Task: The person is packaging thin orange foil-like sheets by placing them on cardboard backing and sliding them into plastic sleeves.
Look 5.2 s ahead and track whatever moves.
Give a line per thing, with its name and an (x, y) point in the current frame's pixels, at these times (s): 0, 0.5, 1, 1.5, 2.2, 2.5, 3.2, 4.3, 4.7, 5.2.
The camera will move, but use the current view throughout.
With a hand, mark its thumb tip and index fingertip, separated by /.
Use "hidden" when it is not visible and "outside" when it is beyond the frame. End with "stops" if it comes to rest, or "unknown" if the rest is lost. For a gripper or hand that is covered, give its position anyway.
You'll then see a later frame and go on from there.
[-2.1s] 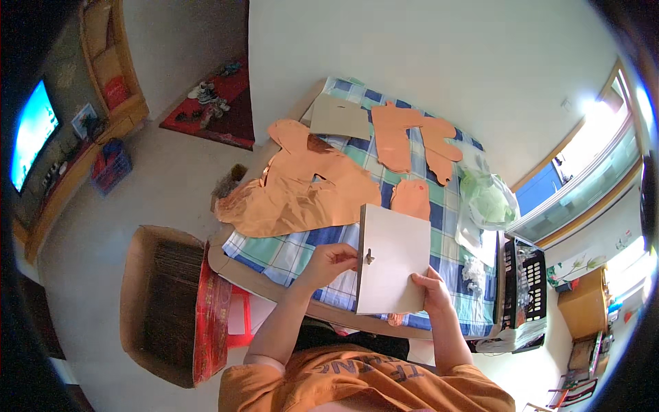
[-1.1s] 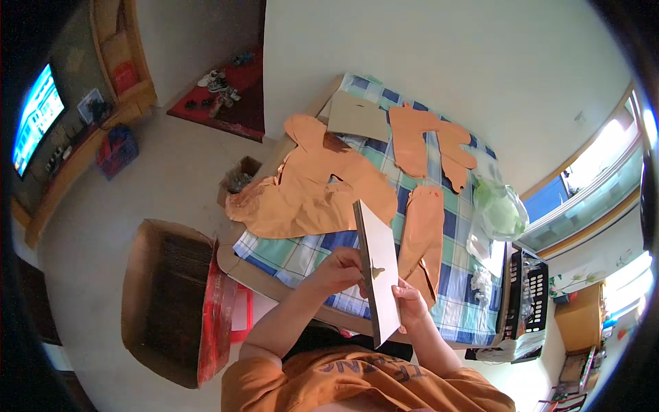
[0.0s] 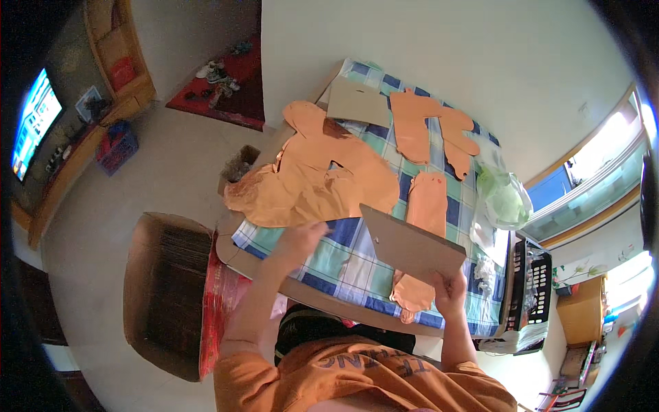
stack of cardboard backing cards: (411, 246) (416, 240) (421, 237) (438, 231) (451, 237) (449, 239) (425, 187) (363, 104) (356, 100) (356, 100)
single cardboard backing card: hidden hidden hidden hidden hidden hidden hidden hidden (363, 102) (380, 103)
left hand: (321, 234)/(321, 231) (244, 132)/(242, 131) (240, 139)/(236, 137) (323, 218)/(320, 221) (312, 227)/(311, 228) (240, 128)/(240, 126) (400, 205)/(398, 198) (362, 192)/(371, 199) (367, 194)/(375, 201) (372, 196)/(377, 204)
right hand: (430, 277)/(435, 261) (429, 273)/(439, 253) (435, 270)/(445, 252) (445, 268)/(455, 251) (454, 269)/(465, 252) (451, 269)/(459, 254) (441, 221)/(441, 208) (391, 127)/(391, 125) (386, 118)/(387, 122) (410, 120)/(410, 119)

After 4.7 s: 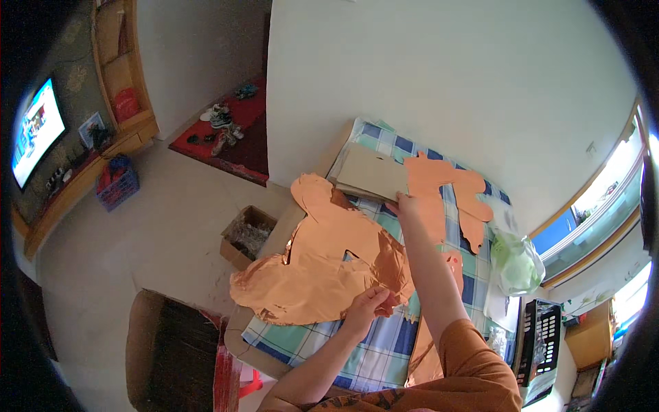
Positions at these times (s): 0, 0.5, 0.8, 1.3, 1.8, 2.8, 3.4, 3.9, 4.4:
single cardboard backing card: (373, 171) (394, 177) (435, 226) (471, 313) (461, 329) (459, 329) (439, 329) (434, 332) (436, 340)
left hand: (384, 290)/(392, 296) (389, 291)/(394, 298) (381, 286)/(385, 291) (399, 310)/(400, 304) (402, 312)/(393, 295) (233, 204)/(229, 201) (421, 331)/(427, 319) (413, 336)/(420, 321) (419, 344)/(429, 324)
right hand: (397, 188)/(397, 191) (424, 194)/(424, 193) (465, 247)/(465, 243) (479, 338)/(482, 331) (473, 347)/(475, 342) (473, 348)/(476, 342) (454, 344)/(458, 333) (438, 341)/(445, 325) (444, 338)/(450, 322)

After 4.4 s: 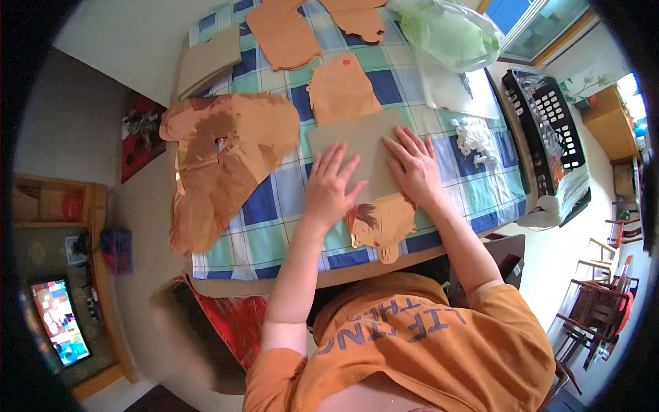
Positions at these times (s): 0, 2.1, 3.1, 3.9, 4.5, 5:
long narrow orange foil balloon: (346, 103) (371, 154) (369, 186) (369, 190) (372, 187) (375, 186)
left hand: (361, 182)/(355, 155) (364, 186)/(349, 158) (359, 198)/(354, 167) (322, 172)/(319, 154) (357, 163)/(344, 134) (358, 163)/(344, 133)
right hand: (393, 160)/(388, 138) (382, 123)/(372, 98) (401, 156)/(389, 155) (367, 160)/(358, 140) (379, 185)/(369, 159) (417, 167)/(422, 162)

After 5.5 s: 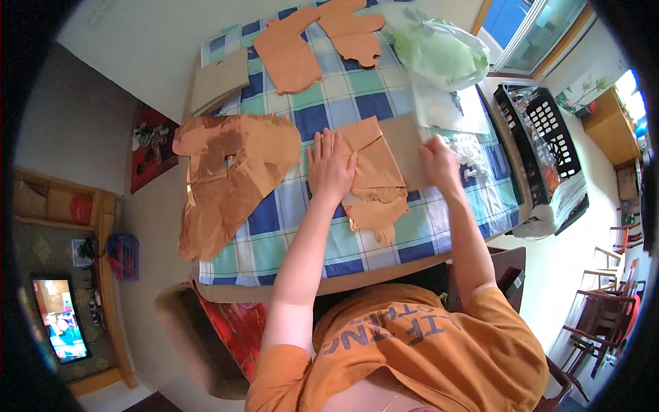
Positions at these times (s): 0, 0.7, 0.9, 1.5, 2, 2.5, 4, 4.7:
single cardboard backing card: (389, 154) (387, 221) (386, 224) (382, 221) (387, 223) (382, 216) stops
long narrow orange foil balloon: (371, 173) (365, 155) (362, 153) (354, 152) (360, 153) (359, 152) (381, 203) (378, 206)
left hand: (355, 155)/(336, 130) (363, 160)/(337, 131) (362, 158)/(336, 130) (360, 175)/(362, 162) (365, 181)/(366, 163) (344, 170)/(338, 156) (351, 215)/(356, 204) (389, 195)/(381, 168)
right hand: (426, 148)/(429, 146) (427, 201)/(429, 193) (385, 189)/(382, 165) (386, 188)/(382, 164) (401, 219)/(390, 197) (392, 210)/(383, 191) (427, 175)/(414, 164) (393, 198)/(383, 175)

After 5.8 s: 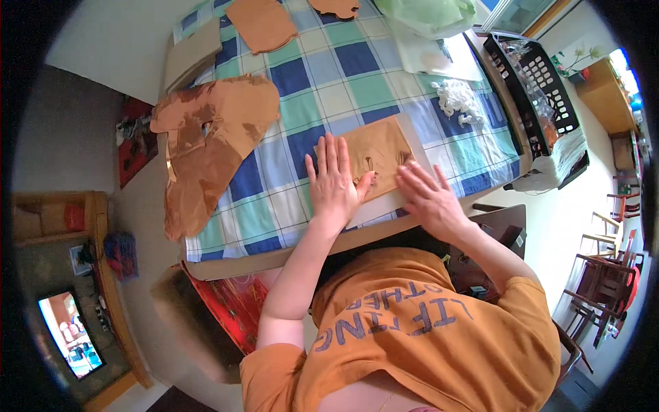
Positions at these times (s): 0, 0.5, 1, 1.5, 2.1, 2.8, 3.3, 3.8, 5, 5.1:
single cardboard backing card: (374, 172) (378, 171) (429, 53) (351, 132) stops
long narrow orange foil balloon: (371, 161) (376, 159) (373, 160) (373, 164) (359, 141) (360, 136) stops
left hand: (371, 174)/(339, 137) (369, 172)/(339, 136) (369, 175)/(338, 140) (365, 177)/(338, 143) (354, 151)/(328, 120) (309, 129)/(297, 105) (314, 111)/(298, 101) (317, 119)/(300, 99) (329, 130)/(325, 113) (334, 132)/(327, 114)
right hand: (409, 206)/(399, 178) (432, 167)/(439, 163) (492, 86)/(487, 82) (404, 121)/(404, 117) (376, 107)/(372, 93) unknown

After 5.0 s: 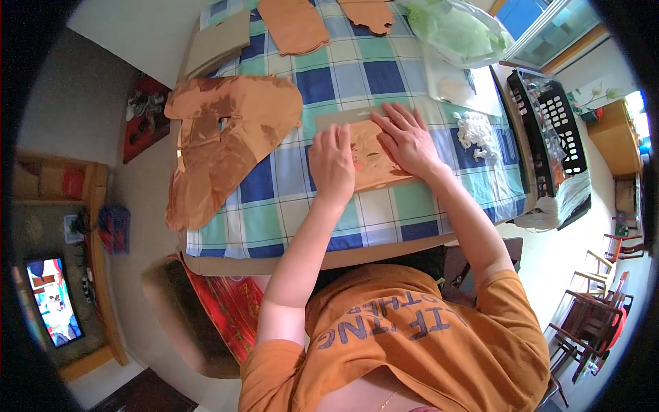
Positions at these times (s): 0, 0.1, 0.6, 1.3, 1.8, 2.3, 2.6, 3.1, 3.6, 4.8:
long narrow orange foil balloon: (375, 153) (374, 154) (371, 153) (374, 156) (377, 156) (369, 153) (369, 151) (371, 153) (367, 145) (370, 139)
left hand: (346, 146)/(345, 129) (351, 148)/(347, 129) (363, 158)/(340, 128) (369, 156)/(358, 126) (369, 162)/(357, 127) (366, 156)/(349, 124) (338, 156)/(328, 128) (384, 182)/(375, 132) (380, 173)/(378, 136) (365, 154)/(361, 126)

